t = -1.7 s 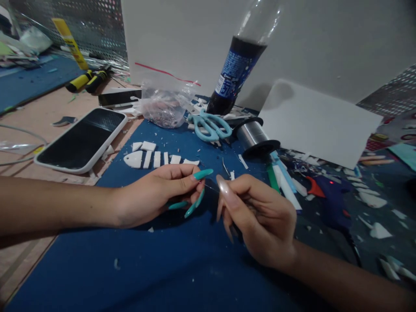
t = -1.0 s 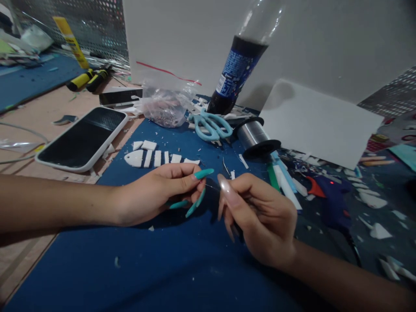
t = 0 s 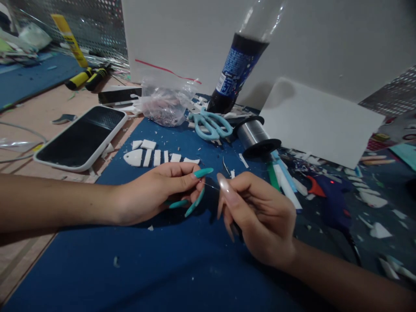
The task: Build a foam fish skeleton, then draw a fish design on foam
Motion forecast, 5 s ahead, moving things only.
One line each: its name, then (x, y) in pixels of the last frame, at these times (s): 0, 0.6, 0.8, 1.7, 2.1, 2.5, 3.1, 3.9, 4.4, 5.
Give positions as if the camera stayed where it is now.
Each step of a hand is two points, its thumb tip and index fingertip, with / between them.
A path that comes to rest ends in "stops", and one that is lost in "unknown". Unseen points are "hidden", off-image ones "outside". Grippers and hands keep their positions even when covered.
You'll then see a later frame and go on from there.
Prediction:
thin clear fishing line: (212, 185) (210, 178) (210, 178) (206, 178) (212, 174) (211, 173) (211, 173) (208, 176) stops
left hand: (205, 177)/(199, 188) (204, 171)/(193, 183) (205, 168)/(193, 179) (204, 168)/(190, 183) (202, 164)/(192, 181) (204, 163)/(192, 181) (201, 166)/(191, 178) (211, 166)/(192, 180) (206, 167)/(186, 183) (207, 165)/(189, 183)
right hand: (223, 186)/(223, 210) (218, 177)/(221, 200) (217, 176)/(220, 200) (211, 174)/(214, 195) (226, 167)/(224, 189) (224, 173)/(222, 194) (222, 174)/(220, 196) (218, 176)/(220, 198) (214, 178)/(217, 200) (211, 179)/(214, 199)

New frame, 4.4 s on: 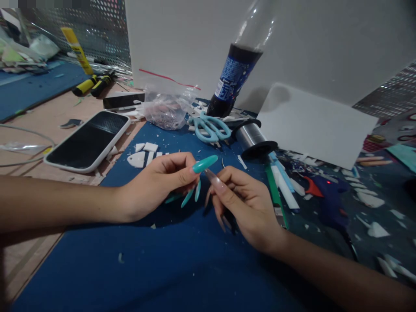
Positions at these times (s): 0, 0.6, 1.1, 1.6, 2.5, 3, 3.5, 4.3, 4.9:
thin clear fishing line: (204, 175) (205, 176) (211, 167) (210, 173) (208, 171) stops
left hand: (205, 167)/(187, 182) (206, 165)/(189, 183) (195, 147)/(188, 157) (131, 206)/(145, 206) (196, 158)/(190, 174) (197, 161)/(188, 177) (196, 162)/(193, 171) (196, 161)/(184, 177) (197, 163)/(188, 177)
right hand: (213, 177)/(216, 198) (209, 178)/(213, 197) (217, 168)/(219, 189) (217, 168)/(219, 189) (219, 174)/(216, 195) (218, 172)/(215, 193) stops

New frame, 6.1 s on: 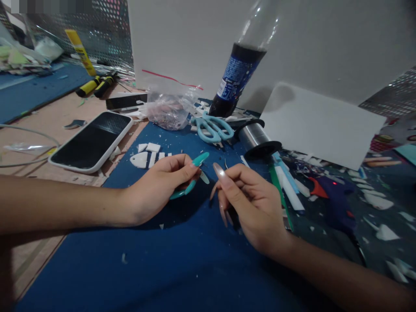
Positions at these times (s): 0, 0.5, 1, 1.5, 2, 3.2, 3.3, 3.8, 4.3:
thin clear fishing line: (211, 172) (209, 173) (208, 176) (210, 173) (214, 173) (231, 160) (232, 159) (228, 175) (216, 181)
left hand: (200, 164)/(190, 178) (202, 161)/(193, 175) (206, 164)/(190, 176) (198, 163)/(190, 177) (200, 162)/(192, 173) (199, 167)/(203, 170) (203, 165)/(201, 169) (210, 180)/(197, 201) (206, 168)/(197, 189)
right hand: (220, 173)/(219, 193) (217, 173)/(218, 193) (213, 174)/(216, 195) (235, 166)/(210, 192) (222, 169)/(223, 194) (246, 156)/(240, 178) (245, 155)/(240, 179) (247, 159)/(243, 188) (228, 183)/(221, 199)

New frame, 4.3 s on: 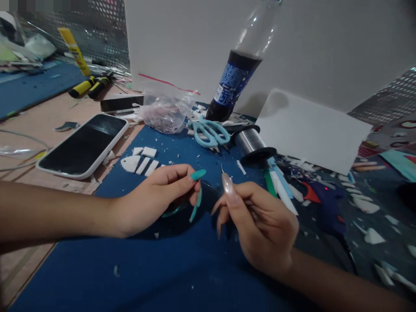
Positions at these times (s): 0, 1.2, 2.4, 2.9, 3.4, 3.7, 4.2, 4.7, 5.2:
thin clear fishing line: (212, 188) (211, 191) (234, 165) (235, 164) (234, 175) (220, 177) (213, 186) (210, 188) (210, 188)
left hand: (202, 175)/(193, 196) (205, 181)/(195, 200) (209, 160)/(200, 167) (212, 162)/(212, 166) (211, 196)/(199, 205) (201, 170)/(186, 201) (203, 170)/(193, 194) (204, 173)/(195, 196) (204, 172)/(196, 197)
right hand: (224, 191)/(217, 207) (219, 187)/(218, 210) (250, 165)/(237, 190) (251, 160)/(242, 187) (246, 165)/(239, 192) (240, 174)/(229, 203) (224, 192)/(219, 216) (225, 192)/(220, 219) (224, 192)/(221, 221)

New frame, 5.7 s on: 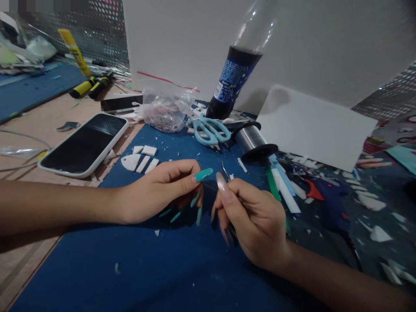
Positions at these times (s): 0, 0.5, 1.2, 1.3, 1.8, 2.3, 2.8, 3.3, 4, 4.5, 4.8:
thin clear fishing line: (211, 186) (206, 187) (213, 185) (211, 186) (216, 160) (232, 171) (230, 169) (208, 183) (205, 188) stops
left hand: (207, 174)/(197, 196) (203, 180)/(187, 198) (196, 179)/(187, 194) (198, 180)/(188, 195) (197, 151)/(188, 158) (205, 185)/(198, 182) (205, 180)/(203, 183) (202, 172)/(192, 190) (203, 172)/(195, 191) stops
right hand: (221, 186)/(220, 215) (211, 184)/(214, 212) (217, 177)/(204, 208) (226, 176)/(205, 203) (230, 166)/(229, 192) (261, 165)/(245, 192) (246, 162)/(238, 182) (221, 187)/(225, 221) (216, 188)/(222, 220) stops

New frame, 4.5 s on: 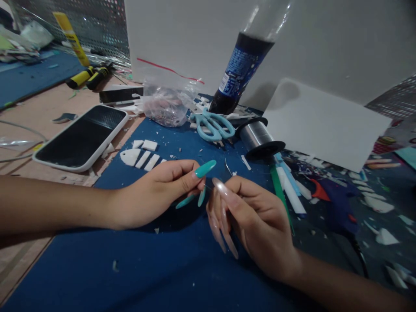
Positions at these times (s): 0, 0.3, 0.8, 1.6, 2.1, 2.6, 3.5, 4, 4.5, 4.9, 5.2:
thin clear fishing line: (209, 187) (209, 187) (210, 187) (205, 185) (213, 191) (210, 227) (216, 161) (223, 164) (223, 170) stops
left hand: (210, 170)/(197, 192) (208, 169)/(195, 191) (209, 170)/(195, 193) (208, 167)/(190, 192) (205, 188)/(190, 207) (201, 230)/(186, 245) (200, 152)/(192, 148) (199, 152)/(198, 153) unknown
right hand: (220, 186)/(226, 220) (221, 187)/(229, 221) (220, 184)/(226, 217) (214, 186)/(217, 211) (221, 183)/(215, 212) (214, 212)/(227, 234) (232, 170)/(229, 196) (237, 173)/(230, 198) (235, 171)/(232, 197) (235, 169)/(232, 196) (237, 170)/(235, 196)

